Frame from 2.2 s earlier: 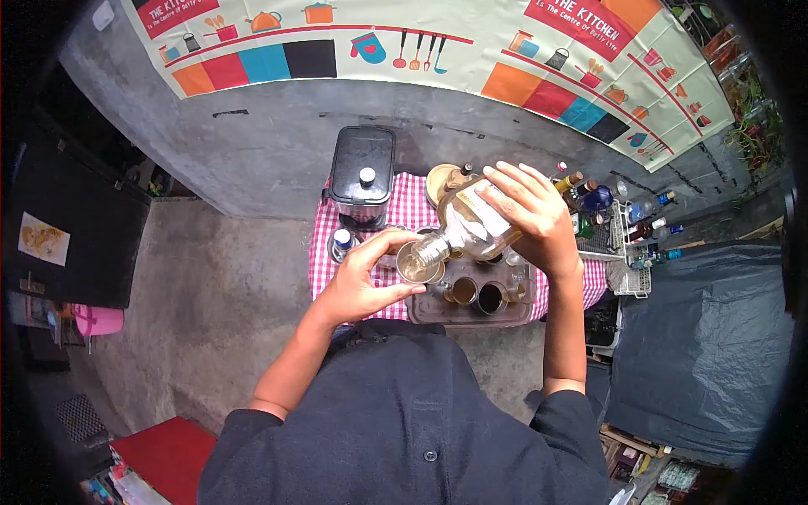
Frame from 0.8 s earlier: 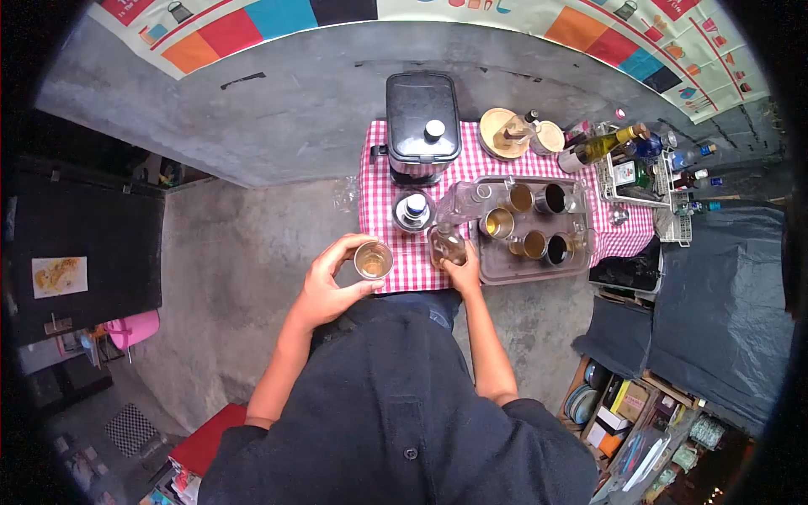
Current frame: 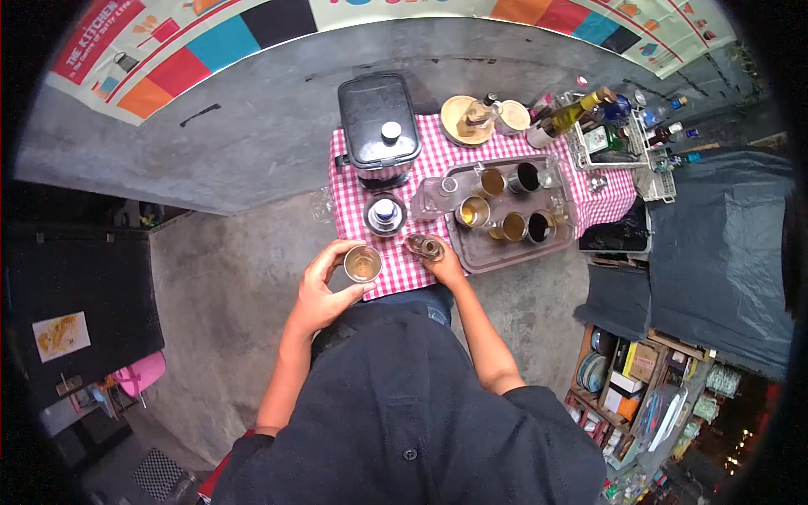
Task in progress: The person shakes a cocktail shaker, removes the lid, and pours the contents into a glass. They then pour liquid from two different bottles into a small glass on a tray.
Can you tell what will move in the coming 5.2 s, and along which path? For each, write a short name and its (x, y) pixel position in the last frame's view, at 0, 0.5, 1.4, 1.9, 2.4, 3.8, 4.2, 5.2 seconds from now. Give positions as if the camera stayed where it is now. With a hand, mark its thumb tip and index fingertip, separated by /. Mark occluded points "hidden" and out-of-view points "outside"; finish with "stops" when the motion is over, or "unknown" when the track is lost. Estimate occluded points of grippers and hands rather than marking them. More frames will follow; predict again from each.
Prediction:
clear flat liquor bottle with white and gold label: (424, 247) (425, 248) (425, 248) (425, 248) (425, 248) (425, 248) (425, 247) (466, 250)
small clear shot glass: (362, 264) (405, 256) (479, 234) (463, 220) (480, 213) (373, 275) (345, 285) (379, 274)
left hand: (370, 289)/(362, 245) (417, 277)/(403, 235) (493, 241)/(473, 221) (473, 220)/(451, 217) (494, 217)/(467, 213) (385, 287)/(371, 262) (356, 297)/(344, 270) (387, 291)/(378, 259)
right hand: (421, 259)/(425, 237) (479, 265)/(478, 233) (537, 244)/(524, 204) (536, 244)/(523, 204) (537, 243)/(526, 204) (438, 273)/(435, 233) (424, 262)/(431, 231) (461, 270)/(465, 249)

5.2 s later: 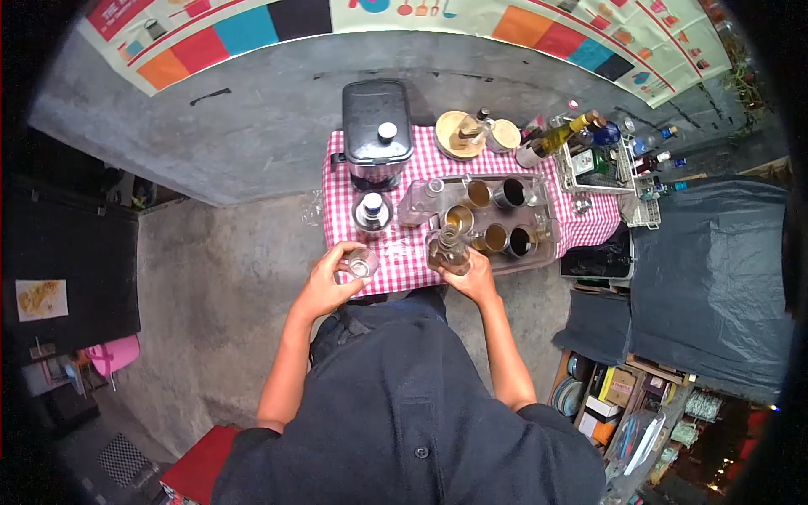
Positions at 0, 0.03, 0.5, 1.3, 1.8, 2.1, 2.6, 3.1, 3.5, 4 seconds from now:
clear flat liquor bottle with white and gold label: (447, 251) (454, 249) (528, 226) (597, 214) (606, 214) (600, 209) (578, 192) (539, 179) (524, 178) (483, 190)
small clear shot glass: (361, 264) (367, 264) (458, 241) (540, 240) (548, 240) (539, 237) (502, 227) (460, 221) (444, 220) (411, 227)
left hand: (367, 280)/(362, 249) (372, 280)/(368, 248) (463, 266)/(464, 224) (548, 262)/(545, 224) (554, 264)/(552, 224) (548, 265)/(543, 218) (512, 257)/(510, 205) (472, 252)/(470, 197) (453, 253)/(454, 196) (419, 256)/(421, 204)
right hand: (441, 272)/(446, 252) (447, 270)/(452, 248) (531, 242)/(538, 205) (590, 221)/(597, 189) (597, 218)/(602, 186) (595, 209)/(596, 179) (581, 188)/(574, 163) (552, 180)/(539, 150) (542, 182)/(528, 149) (517, 194)/(497, 161)

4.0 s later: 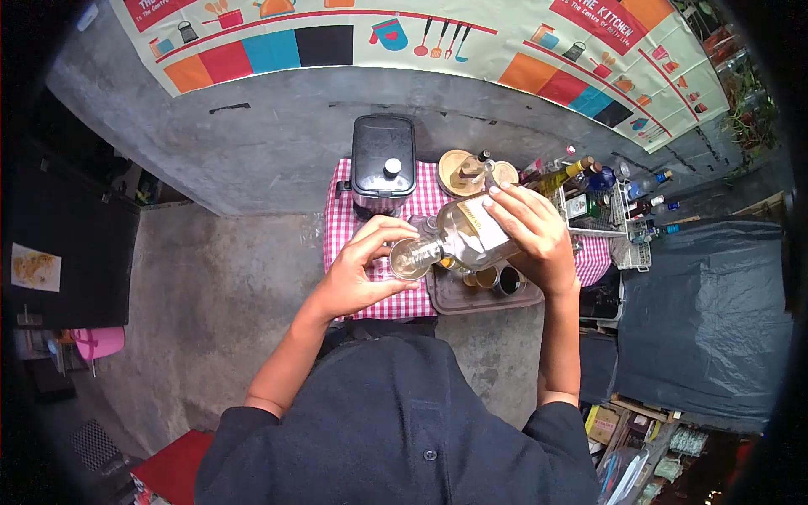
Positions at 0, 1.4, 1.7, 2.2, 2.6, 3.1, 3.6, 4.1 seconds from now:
clear flat liquor bottle with white and gold label: (473, 231) (398, 288) (400, 284) (391, 276) (400, 275) stops
small clear shot glass: (408, 259) (320, 278) (318, 282) (324, 284) (345, 285) (421, 282) (457, 275) (446, 266)
left hand: (412, 286)/(419, 239) (325, 302)/(322, 260) (323, 305)/(321, 263) (331, 308)/(328, 268) (356, 307)/(352, 266) (437, 303)/(430, 262) (472, 288)/(465, 262) (463, 272)/(447, 257)
right hand: (506, 236)/(490, 205) (396, 302)/(405, 283) (398, 299)/(405, 281) (392, 291)/(393, 267) (406, 286)/(409, 260) (470, 294)/(476, 259) (507, 296)/(503, 251) (509, 285)/(507, 249)

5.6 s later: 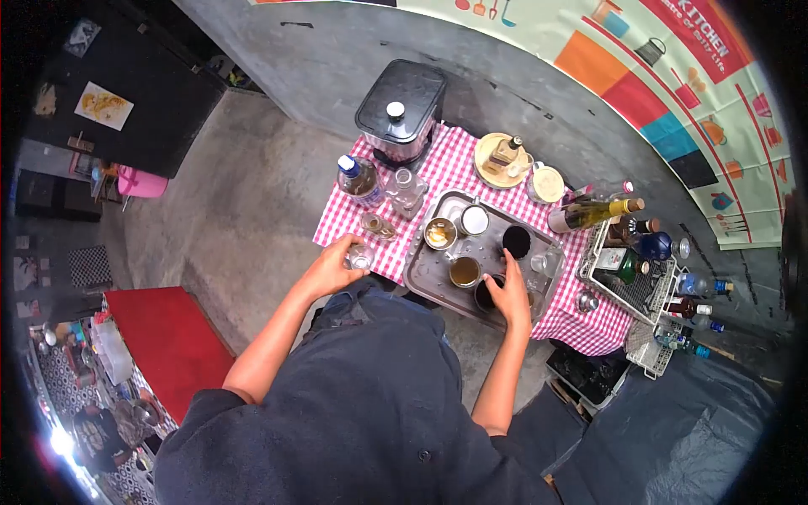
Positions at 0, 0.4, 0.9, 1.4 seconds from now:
small clear shot glass: (359, 256) (347, 222) (356, 220) (353, 219)
left hand: (366, 274)/(361, 244) (347, 231)/(344, 210) (352, 231)/(352, 206) (327, 234)/(327, 222)
right hand: (485, 278)/(508, 250) (449, 277)/(477, 240) (456, 272)/(495, 254) (532, 313)/(541, 303)

